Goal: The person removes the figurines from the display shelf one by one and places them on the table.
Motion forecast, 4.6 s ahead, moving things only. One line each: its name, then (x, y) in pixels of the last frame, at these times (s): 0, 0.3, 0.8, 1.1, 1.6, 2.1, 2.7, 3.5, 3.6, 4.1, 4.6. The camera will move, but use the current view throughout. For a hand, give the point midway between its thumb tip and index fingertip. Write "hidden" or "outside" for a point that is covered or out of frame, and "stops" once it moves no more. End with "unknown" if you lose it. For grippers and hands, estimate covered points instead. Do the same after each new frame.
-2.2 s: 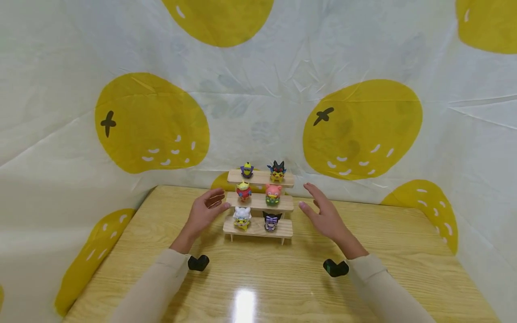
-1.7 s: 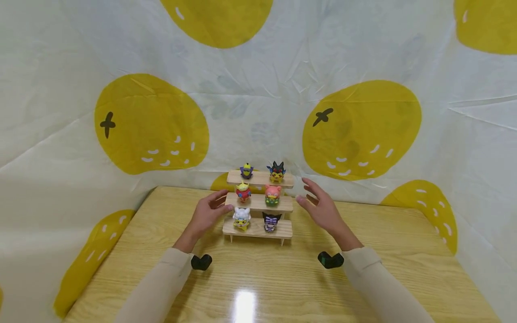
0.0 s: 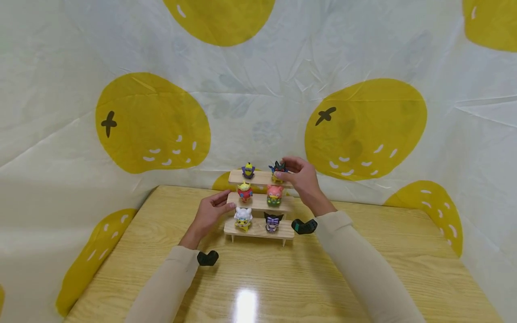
yellow figurine with black pointed-ear hood: (279, 171) (279, 171) (279, 172) (280, 171) (282, 171) (285, 172) (290, 171) (297, 172) (298, 172) (301, 174) (304, 175)
right hand: (286, 167) (284, 168) (284, 170) (285, 170) (288, 169) (291, 169) (296, 170) (304, 171) (305, 171) (307, 172) (311, 174)

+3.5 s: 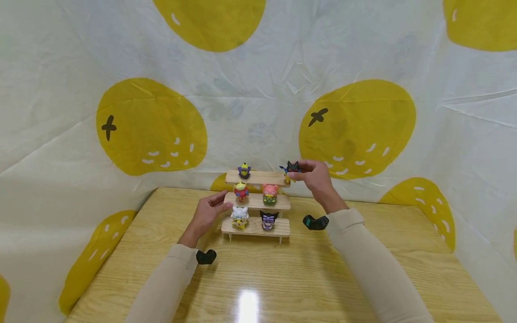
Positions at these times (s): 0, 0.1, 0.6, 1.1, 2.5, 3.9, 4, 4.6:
yellow figurine with black pointed-ear hood: (292, 171) (292, 171) (295, 173) (298, 175) (305, 180) (314, 182) (315, 183) (320, 184)
right hand: (298, 171) (298, 171) (301, 171) (305, 173) (311, 179) (320, 181) (322, 182) (327, 183)

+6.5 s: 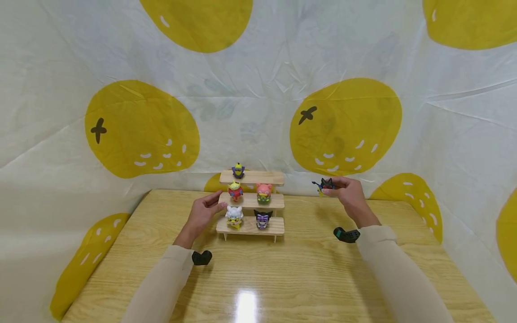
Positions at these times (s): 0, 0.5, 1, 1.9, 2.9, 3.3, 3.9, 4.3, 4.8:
yellow figurine with black pointed-ear hood: (326, 187) (325, 189) (324, 191) (325, 193) (326, 197) (325, 198) (325, 199) stops
right hand: (332, 185) (332, 189) (330, 191) (331, 192) (332, 196) (331, 197) (332, 199) stops

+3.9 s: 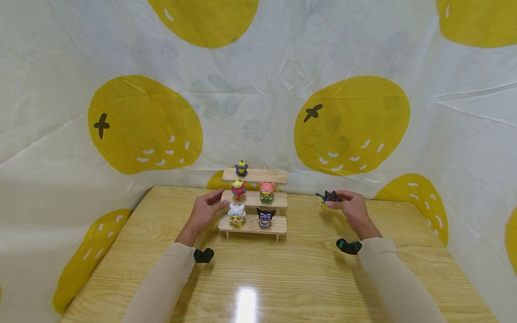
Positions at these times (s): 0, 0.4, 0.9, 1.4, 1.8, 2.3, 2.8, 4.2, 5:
yellow figurine with black pointed-ear hood: (329, 199) (329, 200) (329, 202) (331, 204) (330, 205) (330, 205) (329, 207) stops

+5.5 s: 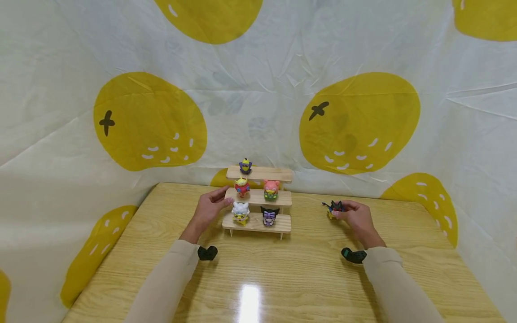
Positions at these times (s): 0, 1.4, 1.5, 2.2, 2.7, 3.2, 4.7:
right hand: (342, 208) (349, 202) (350, 200) (345, 191) (336, 190) (329, 185) (310, 174)

